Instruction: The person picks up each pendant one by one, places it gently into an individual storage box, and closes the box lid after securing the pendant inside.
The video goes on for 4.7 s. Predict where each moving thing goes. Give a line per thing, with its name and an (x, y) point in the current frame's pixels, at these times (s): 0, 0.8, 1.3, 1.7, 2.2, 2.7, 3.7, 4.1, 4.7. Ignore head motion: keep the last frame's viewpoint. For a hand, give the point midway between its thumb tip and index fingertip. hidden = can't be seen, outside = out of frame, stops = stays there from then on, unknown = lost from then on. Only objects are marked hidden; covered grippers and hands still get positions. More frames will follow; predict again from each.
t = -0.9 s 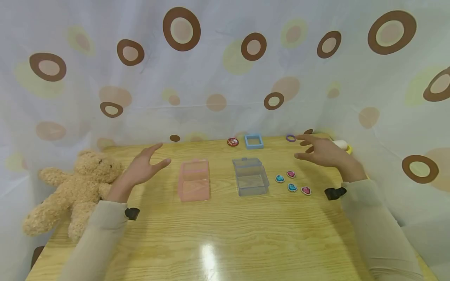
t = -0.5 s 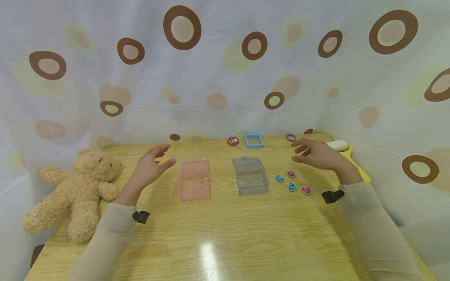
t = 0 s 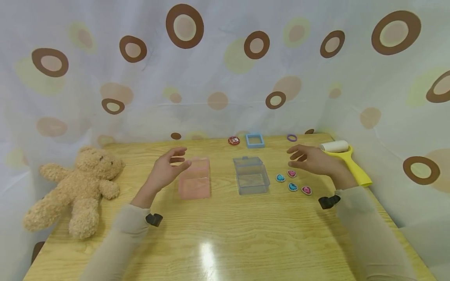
blue gem pendant: (281, 178) (281, 178) (281, 178) (281, 178) (281, 178) (280, 178) (280, 178) (278, 176) (274, 169)
left hand: (196, 155) (224, 165) (236, 171) (242, 175) (245, 177) stops
right hand: (290, 158) (287, 166) (284, 170) (282, 174) (282, 175) (281, 177) (281, 177) (280, 175) (276, 169)

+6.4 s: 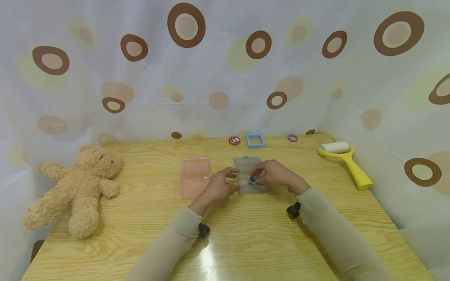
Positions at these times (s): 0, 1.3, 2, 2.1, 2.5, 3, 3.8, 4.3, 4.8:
right hand: (256, 178) (264, 170) (276, 171) (278, 172) (286, 177) (291, 181) (294, 184) (294, 185) (292, 179)

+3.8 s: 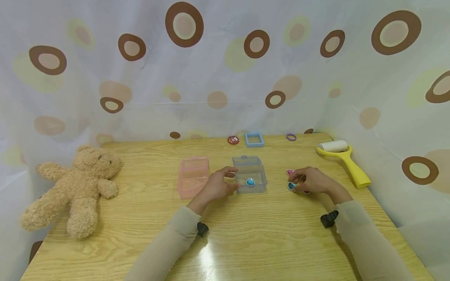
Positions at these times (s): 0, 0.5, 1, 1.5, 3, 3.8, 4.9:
blue gem pendant: (291, 186) (292, 185) (289, 178) (279, 172) (252, 175) (243, 177) (243, 177)
left hand: (244, 176) (244, 176) (244, 176) (244, 176) (244, 176) (244, 176) (219, 170)
right hand: (293, 183) (293, 184) (290, 178) (282, 172) (255, 175) (255, 175) (272, 163)

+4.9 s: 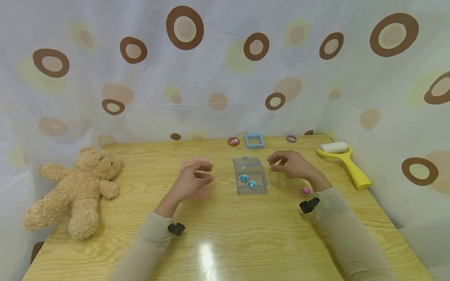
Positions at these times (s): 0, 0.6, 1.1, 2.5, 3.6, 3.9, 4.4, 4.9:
pink gem pendant: (290, 176) (290, 176) (290, 176) (290, 175) (283, 166) (277, 164) (262, 165) (247, 167)
left hand: (219, 171) (197, 170) (188, 172) (190, 180) stops
right hand: (272, 165) (282, 164) (290, 165) (291, 174) (285, 167) (279, 166) (266, 166) (251, 168)

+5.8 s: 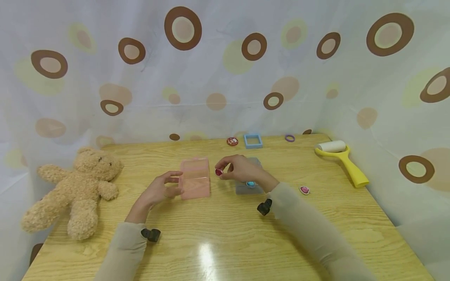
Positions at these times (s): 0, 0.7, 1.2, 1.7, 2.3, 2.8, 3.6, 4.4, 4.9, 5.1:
pink gem pendant: (219, 172) (202, 179) (200, 182) (197, 185) (198, 191) stops
right hand: (223, 172) (208, 179) (206, 182) (204, 184) (205, 182) (211, 178) (239, 169) (264, 167) (277, 172) (284, 174)

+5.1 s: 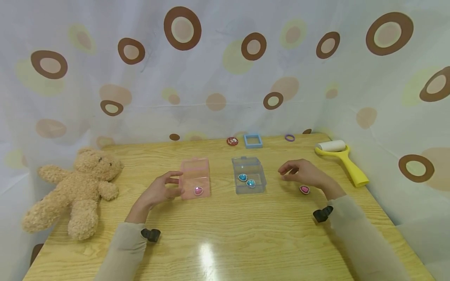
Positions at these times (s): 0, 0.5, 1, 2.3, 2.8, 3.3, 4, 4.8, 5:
pink gem pendant: (304, 189) (304, 189) (305, 189) (301, 184) (290, 177) (278, 172) (252, 169) (220, 171) (214, 172)
right hand: (283, 173) (298, 180) (304, 183) (301, 184) (292, 178) (280, 173) (256, 171) (224, 172) (219, 173)

